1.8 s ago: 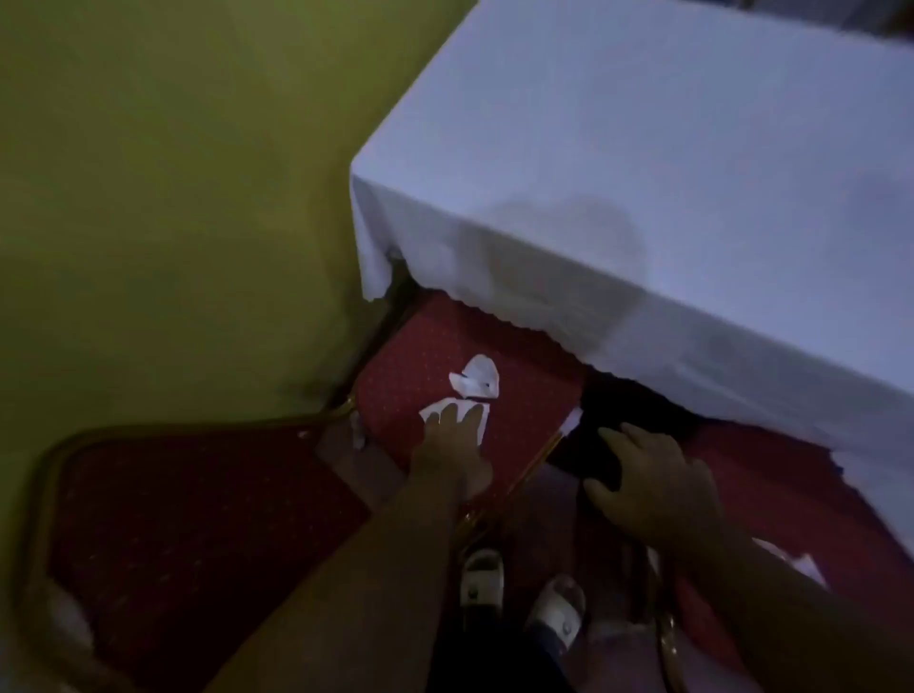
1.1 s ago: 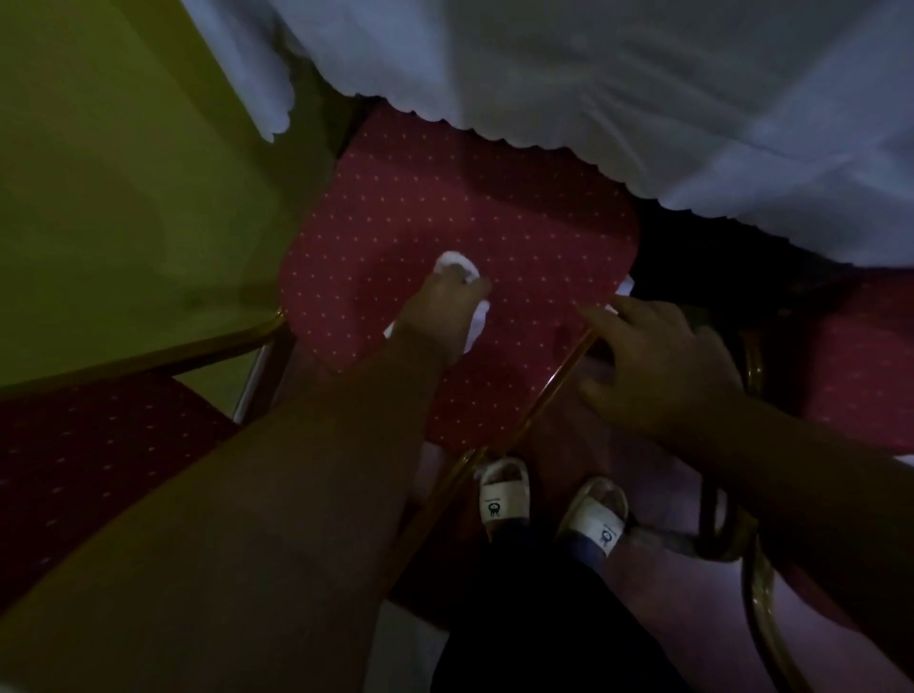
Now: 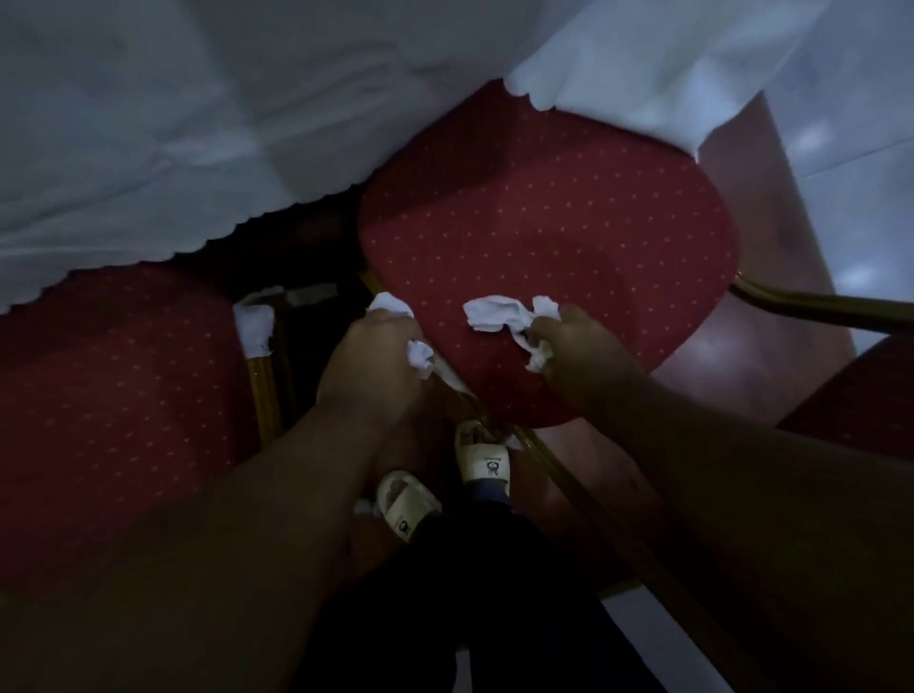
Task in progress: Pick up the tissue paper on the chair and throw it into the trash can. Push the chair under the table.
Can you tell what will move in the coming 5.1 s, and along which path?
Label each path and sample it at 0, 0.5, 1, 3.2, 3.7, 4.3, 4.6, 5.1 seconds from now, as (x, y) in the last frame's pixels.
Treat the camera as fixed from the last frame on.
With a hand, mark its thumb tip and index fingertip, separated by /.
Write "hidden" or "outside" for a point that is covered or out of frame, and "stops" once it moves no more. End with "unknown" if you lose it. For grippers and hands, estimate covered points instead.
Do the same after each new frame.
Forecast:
crumpled white tissue: (404, 329) (494, 514) outside outside outside hidden hidden hidden
torn white tissue: (517, 323) hidden hidden outside outside hidden hidden hidden
left hand: (418, 355)/(414, 359) (511, 549)/(547, 592) outside outside outside unknown
right hand: (539, 361)/(536, 346) outside unknown

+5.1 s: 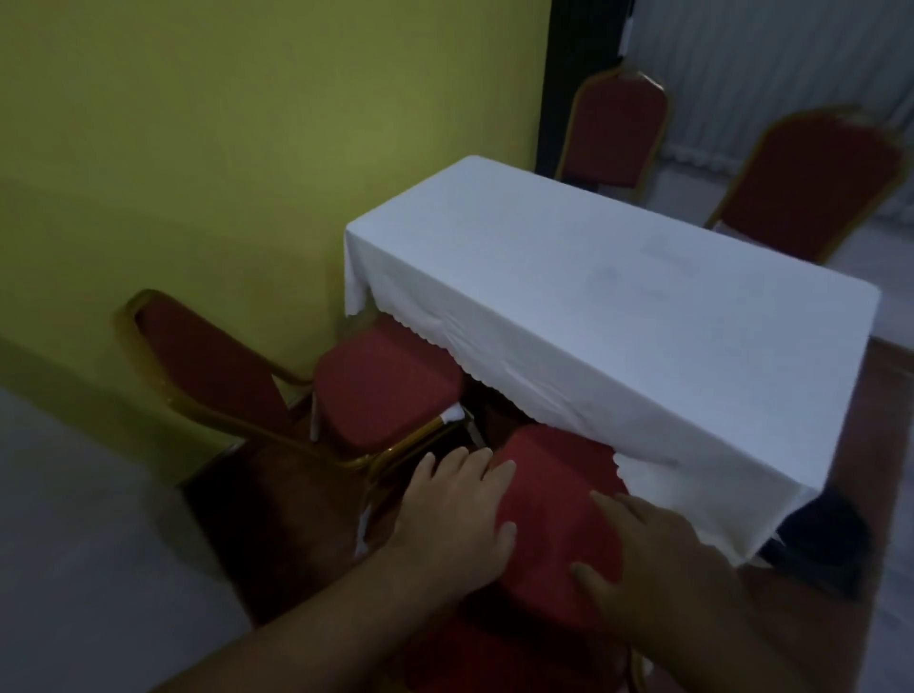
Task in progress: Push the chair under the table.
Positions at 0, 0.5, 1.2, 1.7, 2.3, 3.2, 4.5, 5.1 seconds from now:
red padded chair with gold frame: (350, 397) (350, 397) (355, 408) (368, 414) (396, 418) (417, 397) (418, 383) (418, 383)
red padded chair with gold frame: (546, 550) (546, 550) (546, 550) (546, 550) (546, 550) (546, 550) (554, 598) (539, 560)
left hand: (518, 514)/(514, 449) (332, 423)/(344, 374) (115, 319)/(142, 314) (143, 329)/(166, 320) (208, 341)/(223, 340) (263, 299)/(275, 299) outside (440, 647)/(453, 625)
right hand: (560, 562)/(586, 476) (344, 471)/(388, 413) (100, 329)/(135, 324) (133, 337)/(156, 329) (212, 358)/(248, 350) (271, 315)/(294, 321) outside (453, 690)/(505, 686)

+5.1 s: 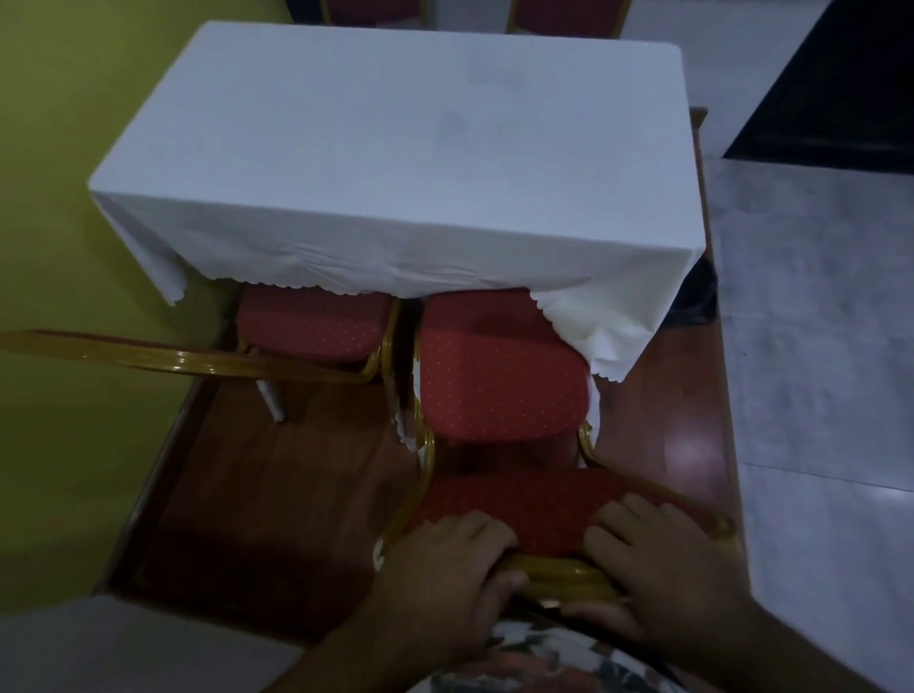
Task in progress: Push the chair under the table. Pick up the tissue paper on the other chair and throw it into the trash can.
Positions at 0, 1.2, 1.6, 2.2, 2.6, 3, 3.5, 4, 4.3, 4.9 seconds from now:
red padded chair with gold frame: (511, 426) (486, 374) (484, 366) (456, 344) stops
left hand: (528, 575)/(519, 544) (449, 425)/(438, 413) (450, 409)/(442, 391) (846, 348)/(801, 322) outside outside outside outside outside outside
right hand: (560, 599)/(593, 559) (497, 442)/(524, 430) (482, 420)/(512, 407) (911, 392)/outside outside outside outside outside outside outside

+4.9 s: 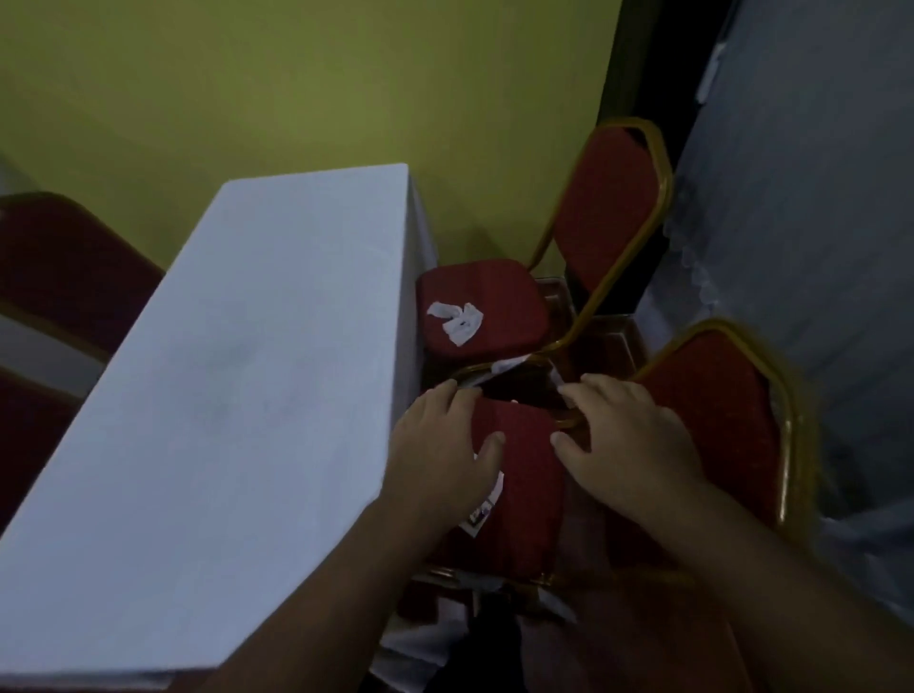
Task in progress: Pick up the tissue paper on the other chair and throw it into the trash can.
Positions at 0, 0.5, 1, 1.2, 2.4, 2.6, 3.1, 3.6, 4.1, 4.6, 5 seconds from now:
twisted white tissue: (457, 321) (457, 321) (458, 320) (459, 323) (431, 539) (439, 536) (427, 621) outside outside outside hidden
white paper with blue printed label: (484, 503) (484, 503) (484, 503) (484, 503) (444, 495) (446, 496) (460, 568) outside outside outside outside
left hand: (499, 431)/(477, 386) (481, 320)/(472, 297) (474, 326)/(465, 309) (463, 326)/(467, 329) (435, 553)/(435, 534) (440, 546)/(441, 533) (459, 631)/(447, 603) outside outside outside outside
right hand: (551, 428)/(561, 379) (505, 307)/(511, 284) (504, 331)/(507, 312) (502, 337)/(504, 319) (456, 525)/(446, 489) (466, 523)/(450, 486) (490, 614)/(450, 535) outside outside outside outside

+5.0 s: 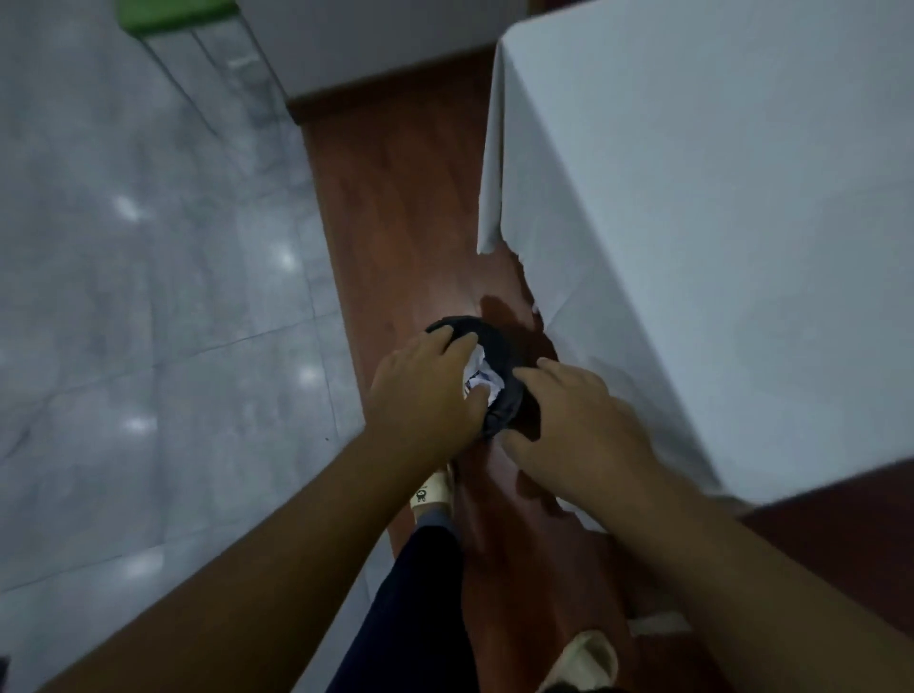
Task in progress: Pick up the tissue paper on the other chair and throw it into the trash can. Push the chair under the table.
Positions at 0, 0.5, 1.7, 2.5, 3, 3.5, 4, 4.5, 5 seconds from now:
left hand: (486, 381)/(470, 335) outside unknown
right hand: (503, 424)/(517, 358) outside unknown

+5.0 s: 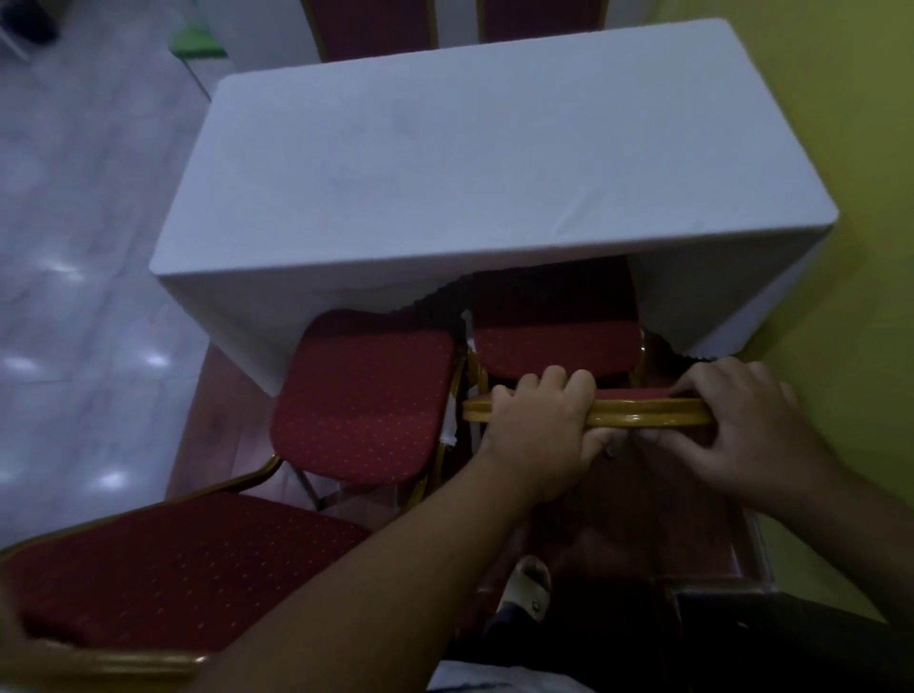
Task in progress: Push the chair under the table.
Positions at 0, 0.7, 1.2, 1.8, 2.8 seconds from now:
red padded chair with gold frame: (564, 350) (530, 345) stops
red padded chair with gold frame: (343, 443) (321, 459) (324, 440) (364, 412) (369, 365)
left hand: (616, 425)/(582, 398) (0, 663)/(49, 607) (34, 613)/(48, 576) (174, 539)/(155, 514) (210, 424)/(189, 405)
right hand: (647, 432)/(680, 405) outside/(46, 616) (67, 646)/(86, 592) (204, 551)/(242, 510) (238, 426)/(276, 406)

